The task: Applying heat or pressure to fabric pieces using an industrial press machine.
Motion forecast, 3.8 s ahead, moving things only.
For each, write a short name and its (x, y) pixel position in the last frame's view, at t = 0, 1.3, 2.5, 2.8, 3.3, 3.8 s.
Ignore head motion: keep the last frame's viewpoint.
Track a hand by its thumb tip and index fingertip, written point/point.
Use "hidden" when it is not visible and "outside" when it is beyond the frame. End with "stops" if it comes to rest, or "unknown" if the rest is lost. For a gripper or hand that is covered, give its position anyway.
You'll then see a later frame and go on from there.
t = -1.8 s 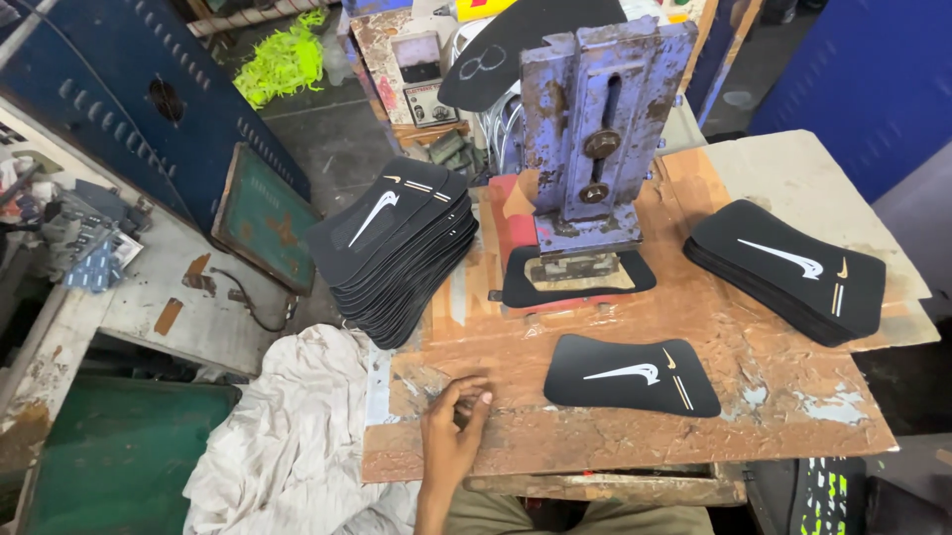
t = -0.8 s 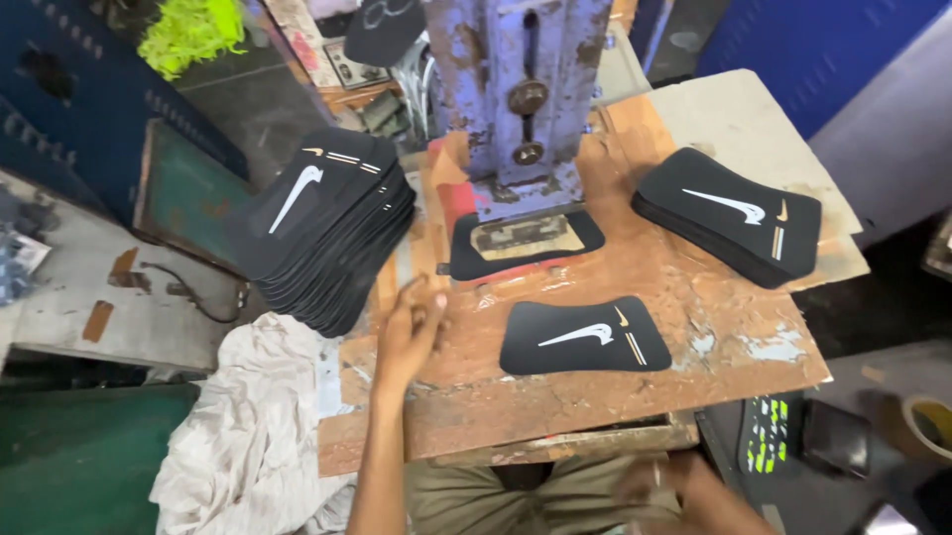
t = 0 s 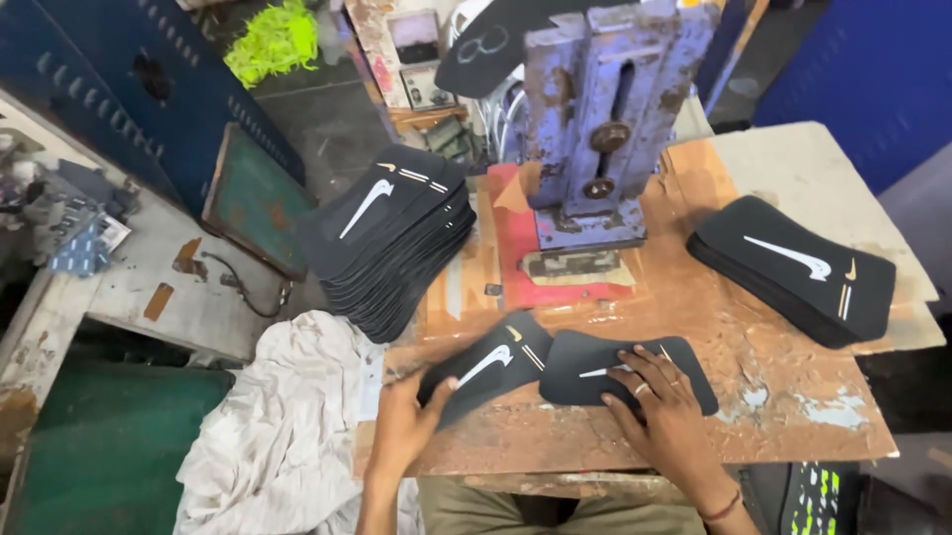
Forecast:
black fabric piece with white swoosh: (485, 367) (393, 216) stops
black fabric piece with white swoosh: (628, 373) (573, 280) (581, 273) stops
black fabric piece with white swoosh: (794, 260) (794, 260) (794, 260) (794, 260) (646, 365) (628, 356)
left hand: (445, 379)/(434, 371) (480, 311)/(499, 280) (489, 402)/(477, 390) stops
right hand: (608, 399)/(614, 373) (524, 352)/(530, 295) (575, 418)/(579, 372) (657, 345)/(675, 300) (642, 392)/(643, 366) (597, 391)/(606, 364)

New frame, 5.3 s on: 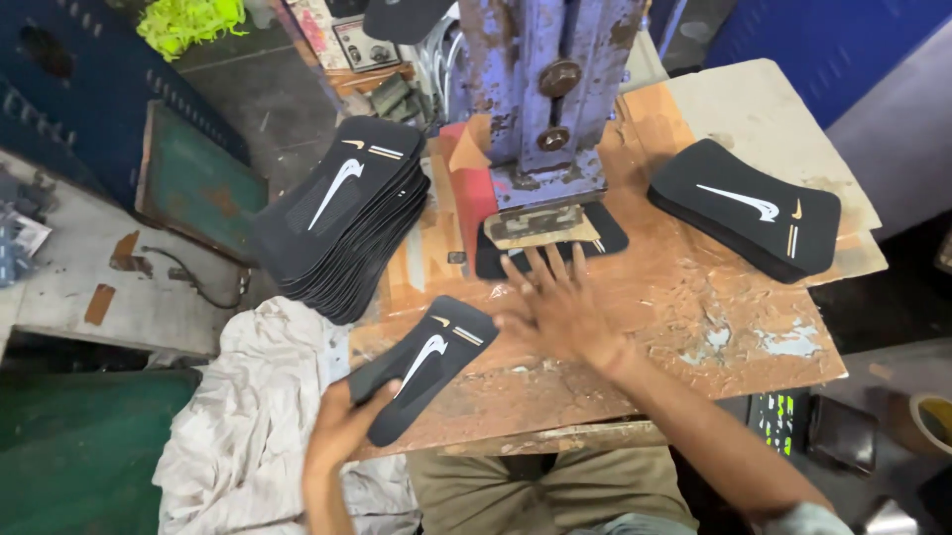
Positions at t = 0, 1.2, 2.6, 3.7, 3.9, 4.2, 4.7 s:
black fabric piece with white swoosh: (422, 366) (426, 349) (336, 184) stops
black fabric piece with white swoosh: (550, 239) (541, 232) (541, 232) (546, 228) (538, 254) (424, 390) (451, 373)
black fabric piece with white swoosh: (745, 202) (745, 202) (589, 313) (581, 321) (589, 317) (566, 288) (540, 240)
left hand: (391, 384)/(389, 375) (395, 373)/(394, 368) (458, 343)/(452, 329) (473, 244)/(469, 228) (467, 267)/(463, 252) (365, 408)/(364, 394) (409, 372)/(410, 374)
right hand: (501, 327)/(508, 261) (544, 382)/(543, 333) (565, 350)/(571, 307) (554, 354)/(560, 317) (543, 374)/(551, 320) (520, 367)/(525, 297) (483, 316)/(491, 261)

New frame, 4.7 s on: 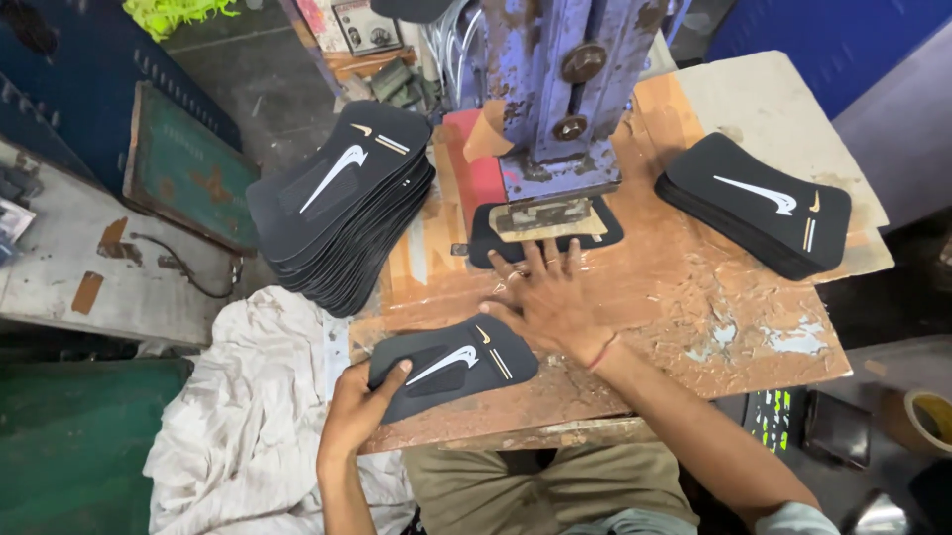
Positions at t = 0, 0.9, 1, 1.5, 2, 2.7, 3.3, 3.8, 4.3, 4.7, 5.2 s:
black fabric piece with white swoosh: (449, 367) (452, 355) (450, 349) (360, 225) (338, 168) stops
black fabric piece with white swoosh: (544, 232) (547, 228) (547, 228) (547, 228) (547, 228) (547, 228) (547, 228) (533, 257) (432, 357) (432, 352) (435, 346)
black fabric piece with white swoosh: (760, 195) (760, 195) (760, 195) (760, 195) (760, 195) (617, 310) (580, 318) (578, 318) (543, 230) stops
left hand: (406, 365)/(407, 367) (409, 360)/(406, 348) (408, 359)/(406, 349) (308, 246)/(296, 232) (389, 295)/(374, 277) (456, 334)/(447, 313) (451, 317)/(423, 284) (463, 272)/(458, 257) (395, 368)/(397, 359) (397, 364)/(397, 350) (396, 363)/(392, 351)
right hand: (484, 309)/(492, 253) (543, 367)/(544, 320) (544, 368)/(546, 321) (545, 372)/(546, 326) (548, 371)/(546, 326) (610, 342)/(607, 312) (556, 360)/(560, 339) (522, 404)/(532, 341) (487, 311)/(491, 250) (518, 340)/(515, 286) (545, 375)/(545, 326)

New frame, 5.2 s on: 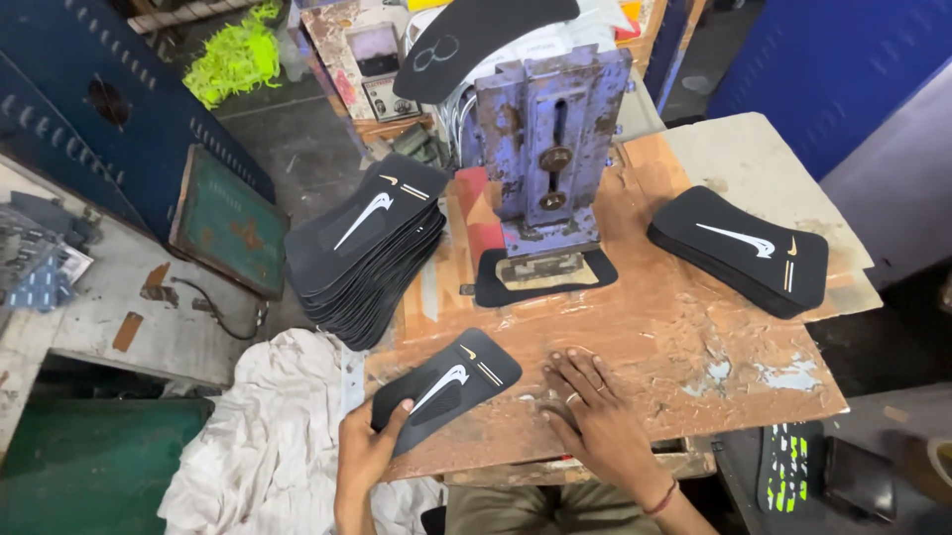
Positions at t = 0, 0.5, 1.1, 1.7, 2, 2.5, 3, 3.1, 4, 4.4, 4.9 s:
black fabric piece with white swoosh: (445, 388) (360, 216) (353, 224) (353, 224) (353, 224) (353, 224) (353, 224) (353, 224) (353, 224) (353, 224) hidden
black fabric piece with white swoosh: (546, 275) (546, 275) (546, 275) (546, 275) (546, 275) (546, 275) (433, 411) (436, 414) (457, 399) (454, 391) (357, 222)
black fabric piece with white swoosh: (742, 242) (742, 242) (740, 236) (603, 355) (596, 353) (594, 364) (586, 339) (555, 289) (543, 278) stops
left hand: (408, 405)/(405, 394) (322, 234)/(294, 205) (472, 390)/(468, 375) (473, 385)/(468, 370) (470, 387)/(463, 368) (471, 301)/(464, 285) (376, 428)/(378, 414) (401, 426)/(399, 415) (416, 405)/(414, 392) (408, 398)/(405, 389) (335, 292)/(308, 272)
right hand: (550, 417)/(549, 369) (549, 422)/(549, 375) (669, 291)/(709, 237) (568, 394)/(581, 357) (563, 390)/(575, 359) (562, 400)/(573, 367) (538, 418)/(547, 351) (506, 359)/(517, 297) (546, 425)/(544, 373) stops

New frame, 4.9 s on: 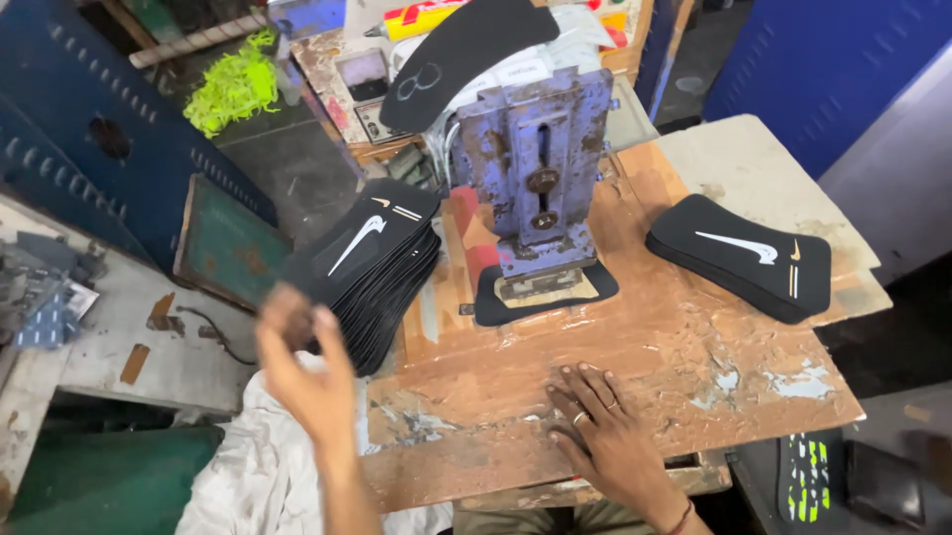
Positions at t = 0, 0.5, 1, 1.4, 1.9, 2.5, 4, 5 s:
black fabric piece with white swoosh: (546, 291) (546, 291) (546, 291) (546, 291) (546, 291) (500, 345) (417, 378) (337, 256)
black fabric piece with white swoosh: (744, 250) (736, 245) (603, 373) (600, 371) (599, 376) (589, 385) (543, 290) (543, 290)
black fabric piece with white swoosh: hidden hidden (736, 250) (736, 250) (736, 250) (736, 250) (736, 250) (694, 254)
left hand: (335, 315)/(308, 297) (470, 403)/(460, 382) (470, 401)/(461, 383) (469, 401)/(459, 385) (464, 375)/(444, 348) (448, 368)/(440, 349) (377, 396)/(377, 394) (364, 309)/(312, 240)
right hand: (556, 436)/(554, 387) (668, 300)/(702, 246) (583, 420)/(586, 373) (580, 430)/(578, 396) (648, 475)/(656, 434) (540, 474)/(547, 410) (561, 427)/(557, 377) (696, 289)/(704, 253)

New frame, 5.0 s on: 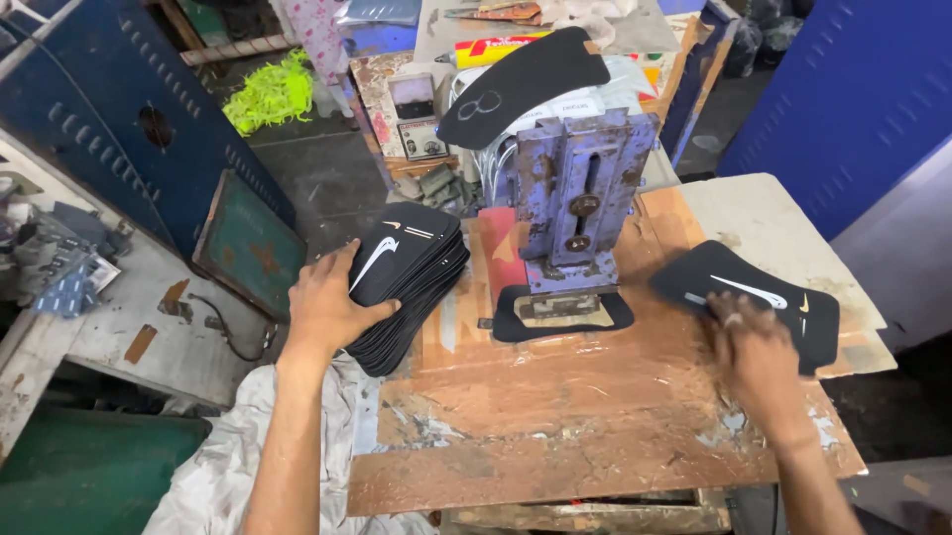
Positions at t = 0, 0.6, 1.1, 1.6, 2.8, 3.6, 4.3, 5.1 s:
black fabric piece with white swoosh: (562, 312) (562, 312) (565, 318) (446, 446) (414, 362) (362, 273) stops
black fabric piece with white swoosh: (714, 296) (607, 399) (600, 406) (577, 322) (569, 317) (569, 317) (569, 317) (544, 348)
black fabric piece with white swoosh: (757, 291) (757, 291) (757, 291) (757, 291) (757, 291) (737, 312) (626, 396) (606, 397)
left hand: (395, 313)/(356, 242) (503, 421)/(493, 394) (507, 327)/(500, 312) (407, 458)/(408, 447) (374, 380)/(371, 381) (470, 419)/(462, 402) (474, 416)/(462, 397) (482, 362)/(473, 344)
right hand: (713, 330)/(723, 296) (574, 430)/(583, 400) (558, 454)/(568, 414) (525, 400)/(533, 341) (564, 451)/(566, 399) (722, 346)/(730, 301) (587, 433)/(599, 396) (549, 494)/(563, 425)

